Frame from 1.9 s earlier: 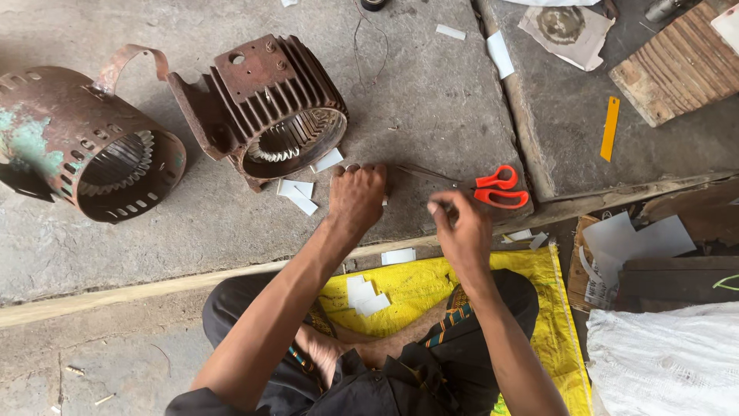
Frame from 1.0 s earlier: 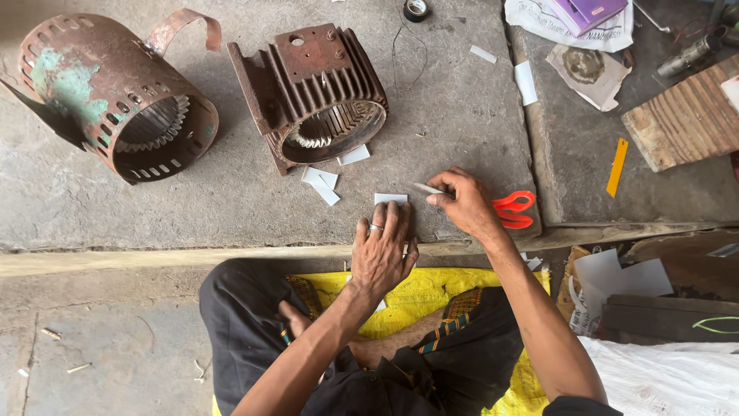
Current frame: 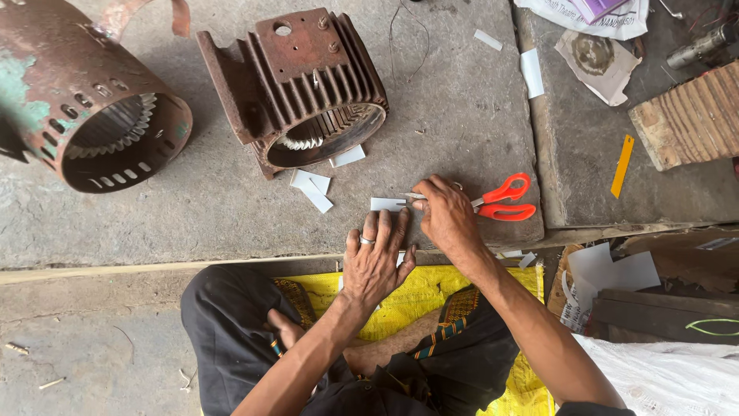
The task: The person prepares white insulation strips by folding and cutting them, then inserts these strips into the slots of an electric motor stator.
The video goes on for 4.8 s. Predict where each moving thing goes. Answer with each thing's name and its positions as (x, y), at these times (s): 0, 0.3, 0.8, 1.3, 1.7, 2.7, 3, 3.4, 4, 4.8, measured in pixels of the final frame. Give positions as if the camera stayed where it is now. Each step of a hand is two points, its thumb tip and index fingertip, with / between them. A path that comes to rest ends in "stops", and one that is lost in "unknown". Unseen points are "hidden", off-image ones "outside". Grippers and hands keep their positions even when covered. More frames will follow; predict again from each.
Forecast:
orange-handled scissors: (477, 203) (474, 201) (476, 206) (474, 202) (483, 213) (472, 219) (468, 219) (471, 221) (471, 228) (471, 219)
left hand: (412, 250)/(401, 211) (413, 250)/(401, 211) (414, 250)/(402, 211) (412, 249)/(401, 212) (401, 231)/(389, 215) (407, 198)/(375, 175) (409, 200)/(382, 178) (400, 208)/(377, 177) (400, 206)/(377, 174) (389, 197)/(378, 171)
right hand: (423, 204)/(421, 194) (422, 198)/(416, 187) (426, 201)/(420, 191) (420, 193)/(418, 185) (430, 207)/(423, 200) (430, 227)/(411, 203) (425, 229)/(407, 209) (425, 230)/(410, 211) (420, 232)/(408, 213) (444, 235)/(420, 220)

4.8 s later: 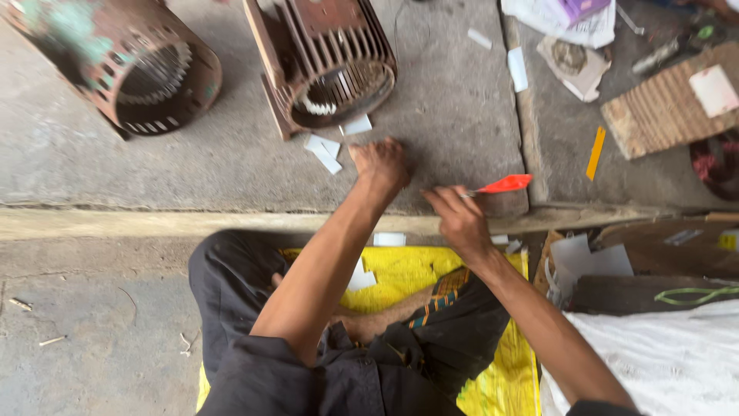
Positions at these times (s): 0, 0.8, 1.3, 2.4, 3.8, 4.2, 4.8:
orange-handled scissors: (476, 192) (516, 167) (514, 175) stops
white insulation strip: hidden (413, 178) (405, 176) (390, 120) stops
white insulation strip: (327, 159) (345, 158) (344, 226) (391, 240) hidden (395, 210) (395, 195)
left hand: (398, 172)/(389, 147) (351, 171)/(346, 164) (337, 243)/(330, 239) (380, 235)/(380, 240) (403, 223)/(402, 216) (404, 198)/(401, 197) (405, 187)/(405, 172)
right hand: (450, 205)/(429, 188) (479, 168)/(468, 153) (407, 187)/(413, 173) (401, 238)/(394, 229) (442, 229)/(443, 221) (462, 186)/(471, 169) (470, 167)/(470, 157)

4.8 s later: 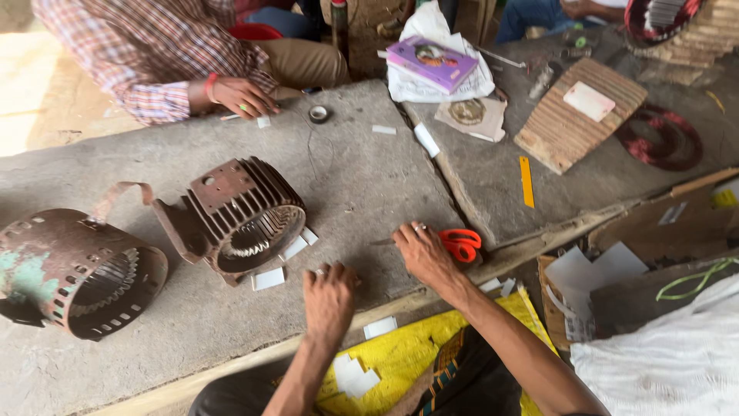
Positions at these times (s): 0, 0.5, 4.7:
orange-handled scissors: (439, 242) (436, 248) (558, 190)
left hand: (350, 285)/(346, 271) (379, 306)/(355, 272) unknown
right hand: (402, 244)/(399, 235) (395, 232)/(394, 226) (580, 76)/(584, 70)

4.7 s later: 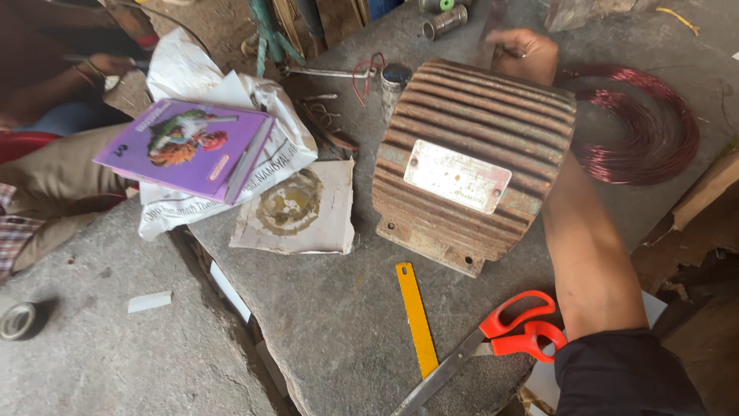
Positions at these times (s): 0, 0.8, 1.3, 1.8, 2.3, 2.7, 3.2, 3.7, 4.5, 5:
long steel ruler: (493, 29) (488, 33) (493, 27) (374, 306) outside outside outside outside outside outside
right hand: (487, 48)/(489, 37) (491, 41)/(480, 20) (514, 23)/(493, 14) unknown

